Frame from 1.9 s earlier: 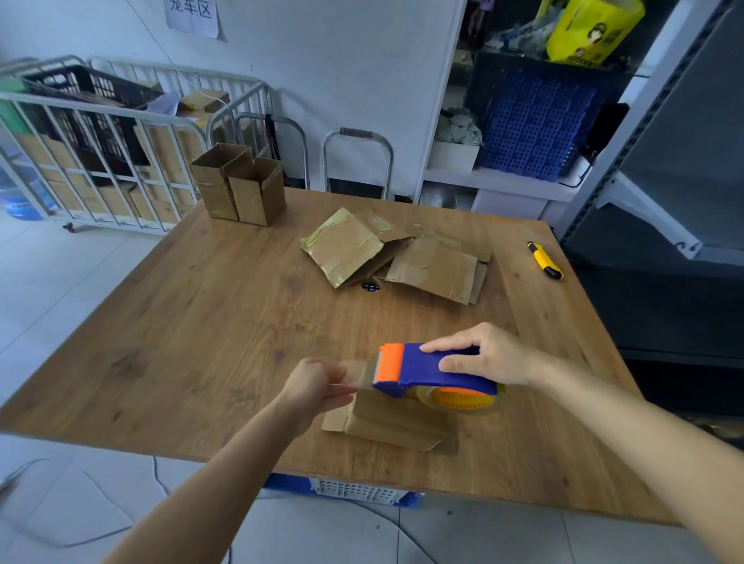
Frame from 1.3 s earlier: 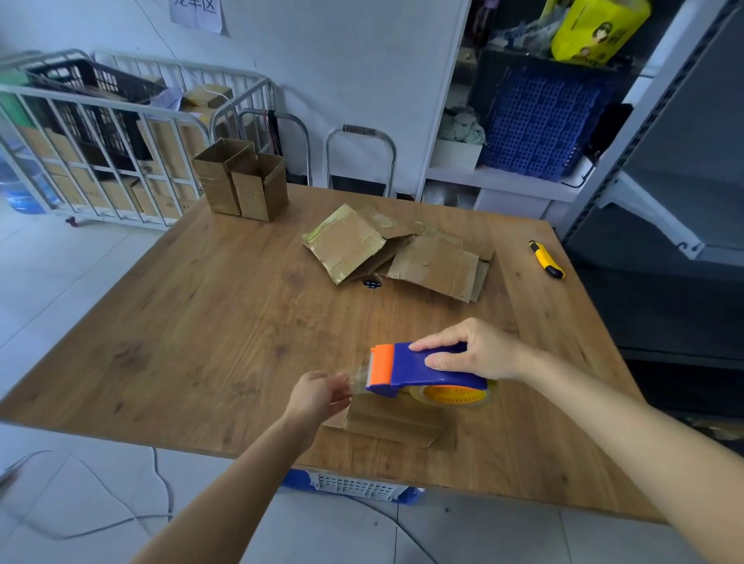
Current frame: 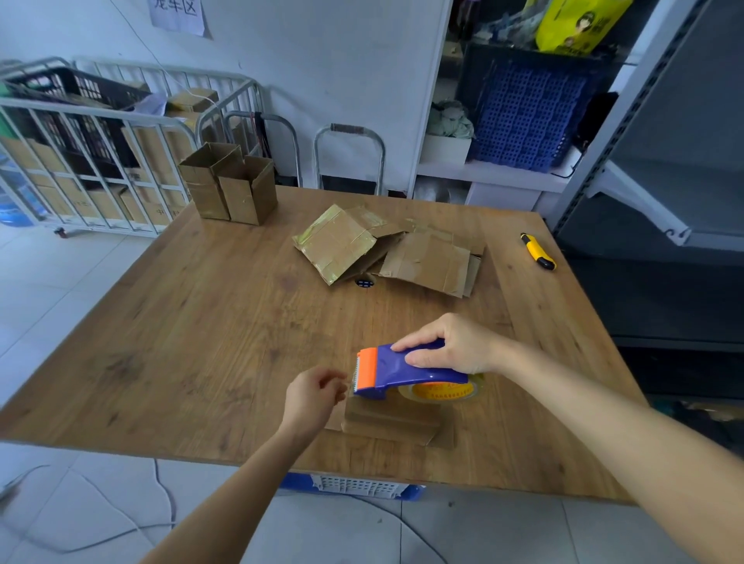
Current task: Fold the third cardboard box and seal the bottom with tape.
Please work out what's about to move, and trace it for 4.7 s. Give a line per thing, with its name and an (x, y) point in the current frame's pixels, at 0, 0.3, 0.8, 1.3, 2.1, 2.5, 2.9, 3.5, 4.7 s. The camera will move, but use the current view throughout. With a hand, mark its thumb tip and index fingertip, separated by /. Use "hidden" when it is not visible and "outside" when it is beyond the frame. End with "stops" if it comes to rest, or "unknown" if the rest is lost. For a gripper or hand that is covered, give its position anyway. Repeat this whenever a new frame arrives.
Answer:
blue and orange tape dispenser: (412, 371) (409, 372) (418, 374) (488, 383) (509, 405) (521, 406) (545, 417) (529, 418) (530, 419)
small brown cardboard box: (389, 414) (391, 418) (398, 415) (400, 402) (407, 409) (395, 395) (398, 393) (397, 392) (391, 389)
left hand: (331, 380)/(347, 376) (369, 442)/(345, 366) (370, 423)/(373, 347) (372, 421)/(381, 351) (371, 415)/(388, 345) (420, 413)/(444, 371) (419, 416)/(444, 375) (421, 418)/(450, 385) (422, 419)/(442, 392)
right hand: (404, 354)/(388, 346) (400, 353)/(384, 348) (424, 394)/(395, 348) (498, 405)/(465, 361) (510, 423)/(479, 382) (523, 435)/(493, 380) (549, 440)/(519, 389) (525, 437)/(500, 389) (511, 424)/(502, 397)

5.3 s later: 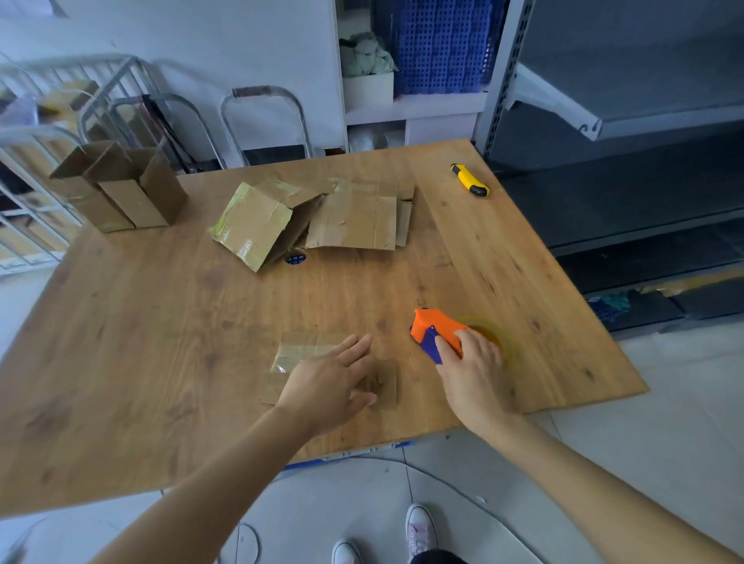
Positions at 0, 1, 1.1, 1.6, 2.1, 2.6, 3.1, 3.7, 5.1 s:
small brown cardboard box: (322, 367) (304, 364) (305, 365) (300, 369) (305, 330) (327, 324) (313, 313) (336, 330) (155, 197)
left hand: (380, 389)/(384, 350) (300, 353)/(277, 309) (304, 356)/(261, 315) (259, 346)/(254, 336) (264, 338)/(252, 343) (251, 370)/(259, 379) (280, 288)/(262, 271) (331, 311)/(311, 304) (61, 224)/(83, 250)
right hand: (443, 380)/(438, 340) (331, 337)/(347, 370) (324, 346)/(340, 368) (324, 351)/(337, 366) (336, 320)/(348, 336) (382, 342)/(376, 320) (337, 312)/(335, 284) (367, 339)/(360, 343) (191, 201)/(180, 202)

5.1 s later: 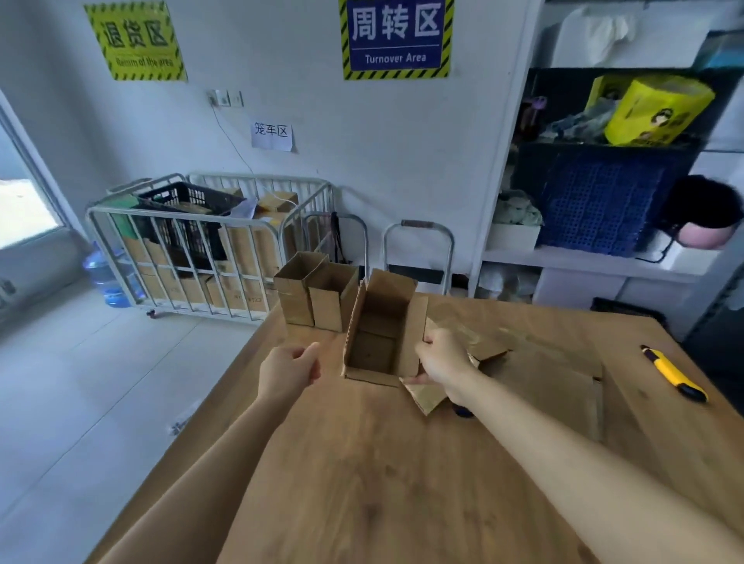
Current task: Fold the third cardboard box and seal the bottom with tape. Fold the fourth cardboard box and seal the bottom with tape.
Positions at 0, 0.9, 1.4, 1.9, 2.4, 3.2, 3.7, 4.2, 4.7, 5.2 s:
small brown cardboard box: (385, 331) (372, 299) (364, 297) stops
cardboard box with yellowish tape: (432, 392) (432, 392) (432, 392) (429, 364) (427, 362) (530, 528) (556, 557) outside outside (579, 562)
left hand: (314, 341)/(319, 367) (304, 331)/(305, 328) (328, 324)/(326, 317) (378, 359)/(374, 351) (397, 374)/(390, 365) (456, 469)/(461, 483) (516, 554)/(520, 525) (526, 558)/(540, 529) (548, 556)/(532, 524) (544, 523)/(530, 522)
right hand: (422, 348)/(420, 351) (394, 296)/(399, 290) (383, 277)/(379, 288) (453, 325)/(470, 326) (454, 350)/(492, 335) outside/(574, 519) outside/(595, 544) (613, 507)/outside (596, 482)/(582, 477) (706, 543)/(673, 525)

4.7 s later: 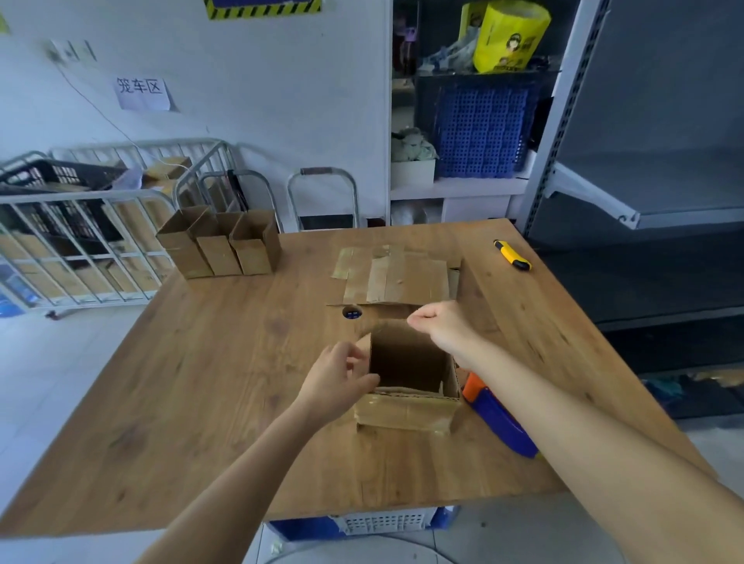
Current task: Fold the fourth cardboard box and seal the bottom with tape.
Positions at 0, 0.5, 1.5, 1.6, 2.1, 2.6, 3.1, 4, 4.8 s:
blue and orange tape dispenser: (501, 416) (501, 416) (501, 416) (501, 416) (501, 416) (513, 410) (519, 406) (374, 314) (374, 301)
cardboard box with yellowish tape: (406, 381) (405, 371) (398, 380) (399, 380) (396, 378) (402, 383) (404, 380) (388, 385) (386, 380)
left hand: (374, 369)/(367, 356) (369, 349)/(371, 359) (368, 358)/(372, 330) (363, 379)/(375, 366) (355, 361)/(356, 334) (351, 358)/(367, 343) (356, 356)/(367, 341) (361, 356)/(370, 349) (367, 319)/(373, 322)
right hand: (409, 318)/(405, 320) (470, 335)/(451, 329) (438, 366)/(433, 370) (445, 366)/(432, 367) (446, 364)/(425, 353) (499, 407)/(496, 390) (510, 420)/(506, 377) (441, 310)/(409, 298) (436, 309)/(407, 299)

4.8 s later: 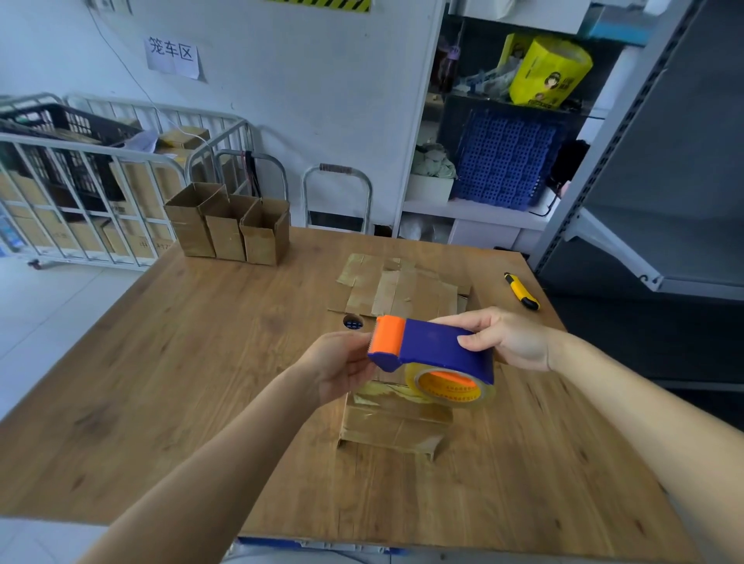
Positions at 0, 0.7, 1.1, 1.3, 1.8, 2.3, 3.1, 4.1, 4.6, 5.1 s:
blue and orange tape dispenser: (432, 352) (431, 358) (431, 362) (443, 361) (428, 355) (450, 363) (438, 366) (411, 349) (402, 346) (403, 348)
cardboard box with yellowish tape: (394, 417) (394, 417) (394, 417) (394, 417) (394, 417) (394, 417) (394, 417) (394, 417) (390, 398) (386, 394)
left hand: (378, 340)/(384, 344) (373, 358)/(375, 352) (359, 361)/(355, 357) (335, 359)/(330, 353) (359, 370)/(321, 328) (371, 379)/(334, 327) (346, 354)/(325, 336) (350, 368)/(337, 367) (356, 365)/(330, 390) (342, 385)/(358, 371)
right hand: (455, 344)/(425, 328) (451, 343)/(420, 330) (424, 338)/(409, 332) (432, 336)/(416, 335) (427, 328)/(413, 326) (437, 334)/(426, 335) (415, 339)/(413, 346) (399, 338)/(398, 341) stops

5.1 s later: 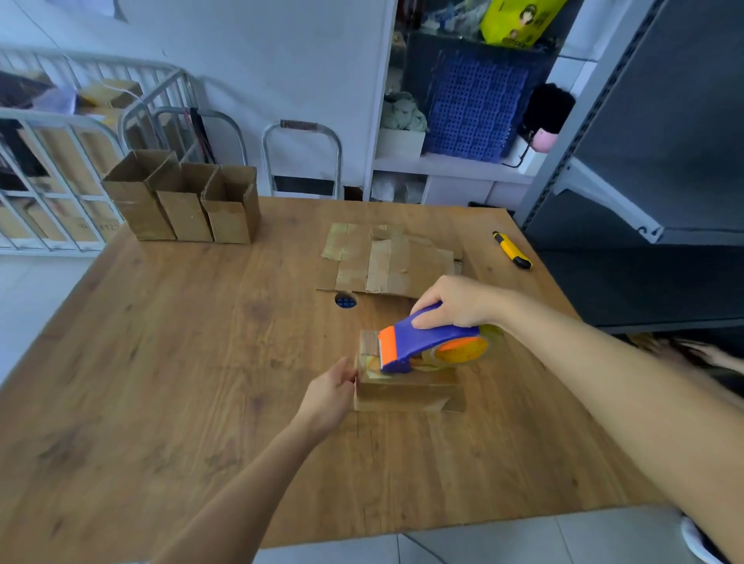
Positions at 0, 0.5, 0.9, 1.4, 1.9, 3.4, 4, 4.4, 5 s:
blue and orange tape dispenser: (431, 341) (454, 334) (511, 333) (579, 341) (546, 360) (552, 392) (574, 380) (547, 379) (572, 383)
cardboard box with yellowish tape: (405, 384) (421, 382) (427, 379) (431, 371) (436, 369) (419, 370) (418, 370) (419, 369) (438, 369)
left hand: (352, 377)/(367, 359) (392, 382)/(382, 307) (387, 385)/(385, 315) (395, 386)/(400, 327) (434, 382)/(398, 328) (464, 362)/(408, 332) (462, 360)/(406, 330) (465, 360)/(409, 330) (415, 349)/(406, 339)
right hand: (408, 317)/(407, 320) (417, 318)/(414, 326) (474, 326)/(456, 329) (552, 331)/(529, 331) (515, 355)/(505, 360) (505, 362)/(529, 373) (555, 368)/(566, 379) (537, 427)/(545, 386) (459, 367)/(464, 382)

